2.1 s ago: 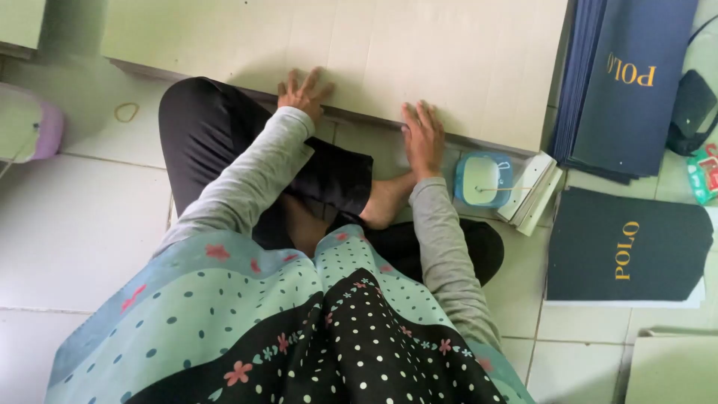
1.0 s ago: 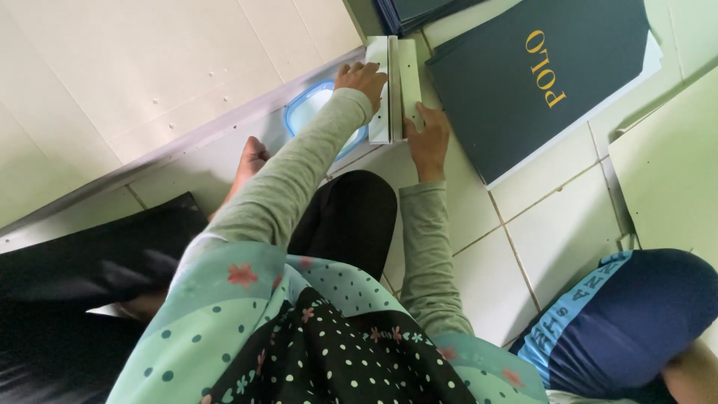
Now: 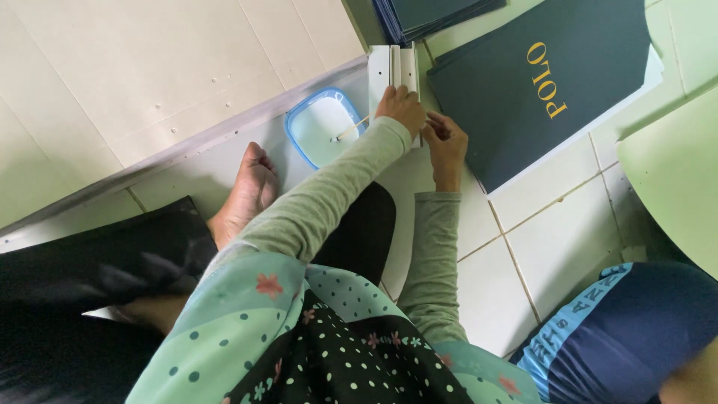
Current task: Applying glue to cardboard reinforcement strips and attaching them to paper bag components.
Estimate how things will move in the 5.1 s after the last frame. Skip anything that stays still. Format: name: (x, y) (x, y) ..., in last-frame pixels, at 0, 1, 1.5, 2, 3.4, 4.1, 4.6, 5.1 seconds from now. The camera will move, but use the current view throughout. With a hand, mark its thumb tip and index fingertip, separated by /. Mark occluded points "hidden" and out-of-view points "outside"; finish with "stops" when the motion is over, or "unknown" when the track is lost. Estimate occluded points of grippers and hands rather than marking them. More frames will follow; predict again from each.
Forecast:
brown cardboard strip with two holes: (413, 85) (429, 91) (401, 87) (217, 158) (217, 165) (258, 161) (261, 156) (261, 155)
thin wooden glue stick: (352, 127) (352, 127) (352, 127) (361, 118) (340, 152) (322, 160) (315, 163) (320, 160)
left hand: (412, 116)/(412, 115) (404, 137)/(404, 124) (410, 110)/(405, 93) (200, 164)/(201, 148) (197, 173)/(202, 163) (233, 167)/(244, 164) (236, 167)/(249, 145) (232, 169)/(242, 143)
right hand: (419, 121)/(428, 112) (438, 119)/(437, 115) (442, 120)/(436, 113) (373, 114)/(379, 102) (323, 161)/(314, 167) (316, 174)/(312, 167) (313, 176)/(303, 171) (317, 174)/(311, 168)

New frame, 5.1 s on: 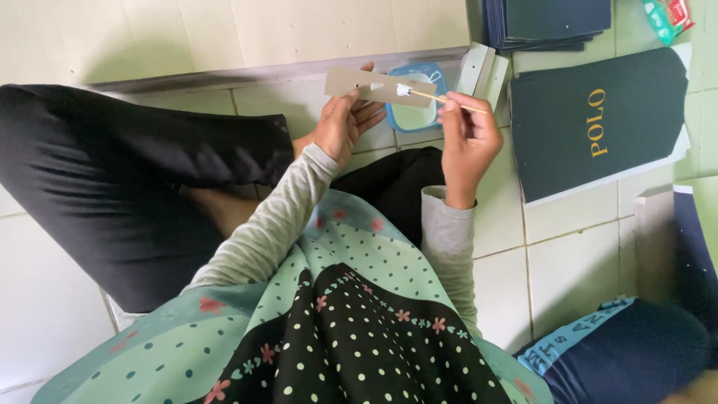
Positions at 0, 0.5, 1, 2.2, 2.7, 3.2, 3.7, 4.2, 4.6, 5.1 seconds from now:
brown cardboard strip with two holes: (380, 88) (374, 80) (387, 85) (385, 81) (381, 81) (382, 96) (504, 146) hidden hidden hidden
pale greenish cardboard strip with two holes: hidden hidden hidden hidden hidden hidden hidden hidden (472, 87) (492, 81)
thin wooden glue stick: (442, 100) (470, 102) (435, 108) stops
left hand: (355, 90)/(366, 73) (343, 86)/(356, 57) (355, 88)/(371, 60) (347, 76)/(378, 86) (340, 70)/(377, 82) (353, 76)/(380, 74) (435, 125)/(449, 113) (458, 63)/(473, 53) (463, 62)/(471, 44) (498, 43)/(501, 40)
right hand: (451, 103)/(449, 96) (478, 105)/(481, 96) (457, 90)/(454, 74) (391, 99)/(388, 77) (387, 98)/(375, 80) (394, 125)/(417, 91) (489, 170)/(537, 162) (473, 113)/(511, 89) (467, 109)/(505, 84) (485, 101)/(523, 84)

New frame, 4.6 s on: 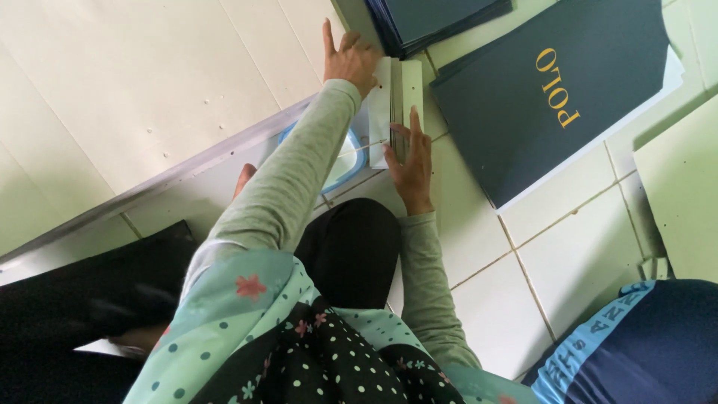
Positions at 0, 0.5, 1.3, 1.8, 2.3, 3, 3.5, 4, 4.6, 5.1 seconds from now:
pale greenish cardboard strip with two holes: (395, 103) (399, 109) (226, 214) (163, 262) (174, 247) (222, 196) (239, 187) (268, 190) (286, 183) (250, 175)
thin wooden glue stick: (368, 146) (368, 146) (368, 146) hidden hidden (343, 170) (322, 199) (241, 256) (197, 327) (247, 292)
left hand: (374, 81)/(376, 58) (391, 64)/(392, 61) (197, 215)/(213, 195) (157, 278)/(149, 223) (157, 273)/(149, 222) (196, 217)/(193, 183) (223, 206)/(216, 176) (260, 206)/(251, 178) (285, 201)/(276, 182) (250, 196)/(237, 174)
right hand: (384, 146)/(414, 110) (399, 135)/(436, 101) (278, 220)/(272, 200) (195, 267)/(145, 266) (211, 249)/(212, 243) (350, 165)/(346, 166) (342, 179)/(338, 178) (300, 194)/(301, 189) (300, 204)/(299, 199) (345, 175)/(343, 171)

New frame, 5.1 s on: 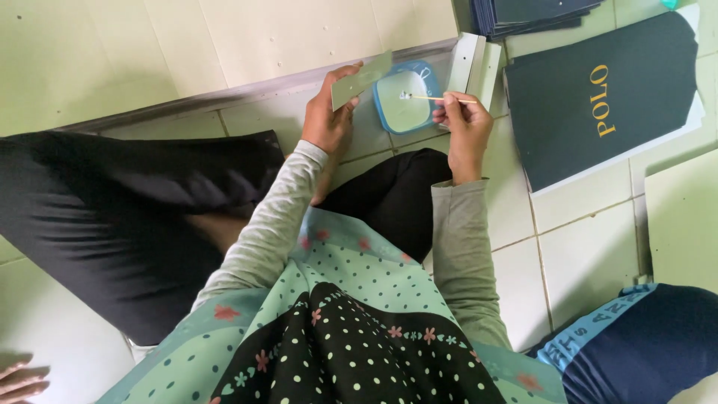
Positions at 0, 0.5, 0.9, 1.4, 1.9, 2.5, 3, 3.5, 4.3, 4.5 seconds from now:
pale greenish cardboard strip with two holes: (363, 79) (378, 82) (376, 81) (378, 82) (345, 69) (338, 70) (344, 69) stops
left hand: (354, 101)/(356, 73) (370, 100)/(363, 77) (361, 96)/(357, 74) (361, 96)/(359, 71) (332, 88)/(320, 68) (326, 90)/(313, 70) (330, 88)/(319, 68) (327, 88)/(316, 67) stops
right hand: (447, 96)/(441, 96) (426, 103)/(444, 66) (424, 90)/(416, 76) (422, 93)/(407, 87) (388, 132)/(402, 97) (382, 114)/(389, 123) (377, 110)/(399, 86) (445, 80)/(465, 71) (452, 78)/(460, 73) (456, 75)/(462, 73)

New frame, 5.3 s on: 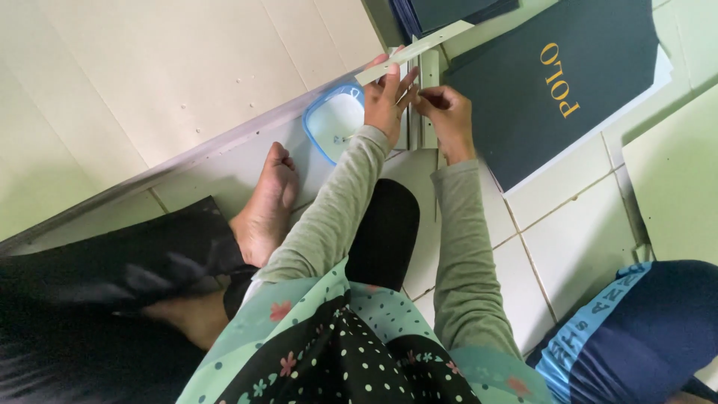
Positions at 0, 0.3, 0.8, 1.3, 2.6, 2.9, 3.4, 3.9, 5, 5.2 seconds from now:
pale greenish cardboard strip with two holes: (414, 50) (413, 55) (416, 61) (418, 65) (390, 46) (319, 172) (292, 240) (287, 289) (290, 258) (276, 279)
white cardboard strip with two holes: (417, 99) (420, 95) (420, 89) (423, 89) (479, 108) (497, 132) (268, 316) (273, 290) (281, 262) (272, 275)
left hand: (392, 65)/(388, 57) (397, 69)/(390, 59) (407, 73)/(397, 61) (409, 78)/(398, 66) (364, 63)/(356, 34) (275, 150)/(307, 109) (287, 208)/(315, 213) (295, 241)/(328, 231) (277, 234)/(310, 227) (278, 266)/(310, 261)
right hand: (412, 98)/(418, 94) (417, 99)/(418, 93) (416, 94)/(417, 88) (421, 93)/(421, 87) (492, 112)/(478, 93) (505, 160)/(504, 124) (276, 318)/(264, 319) (267, 328)/(246, 319) (281, 287)/(264, 283) (301, 277)/(292, 277)

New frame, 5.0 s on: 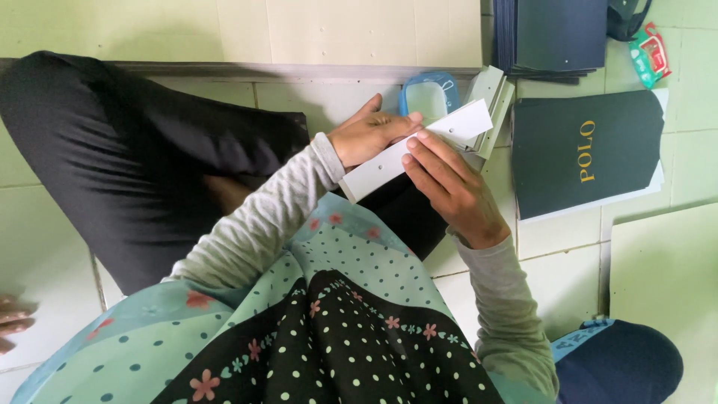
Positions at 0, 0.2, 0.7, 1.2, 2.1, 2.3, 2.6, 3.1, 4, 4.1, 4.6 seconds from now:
pale greenish cardboard strip with two holes: (413, 154) (404, 161) (412, 153) (413, 137) (423, 134) (427, 126) (419, 90) (411, 96) (406, 89) (406, 89) (415, 93)
white cardboard strip with two holes: (415, 149) (405, 156) (413, 146) (416, 140) (423, 131) (428, 123) (422, 89) (415, 96) (414, 87) (414, 88) (442, 93)
left hand: (427, 124)/(435, 138) (426, 143)/(430, 161) (414, 155)/(430, 152) (407, 159)/(398, 122) (404, 133)/(412, 125) (408, 132)/(395, 108) (408, 110)/(420, 103) (404, 109)/(409, 99) (397, 113)/(411, 96) (399, 112)/(413, 94) (414, 111)/(423, 88)
right hand: (414, 164)/(401, 157) (431, 163)/(425, 160) (431, 138)/(430, 141) (429, 132)/(479, 98) (439, 120)/(525, 102) (478, 121)/(550, 107) (391, 141)/(439, 99) (401, 132)/(457, 99) (395, 136)/(468, 91) (398, 139)/(473, 90) (448, 139)/(451, 88)

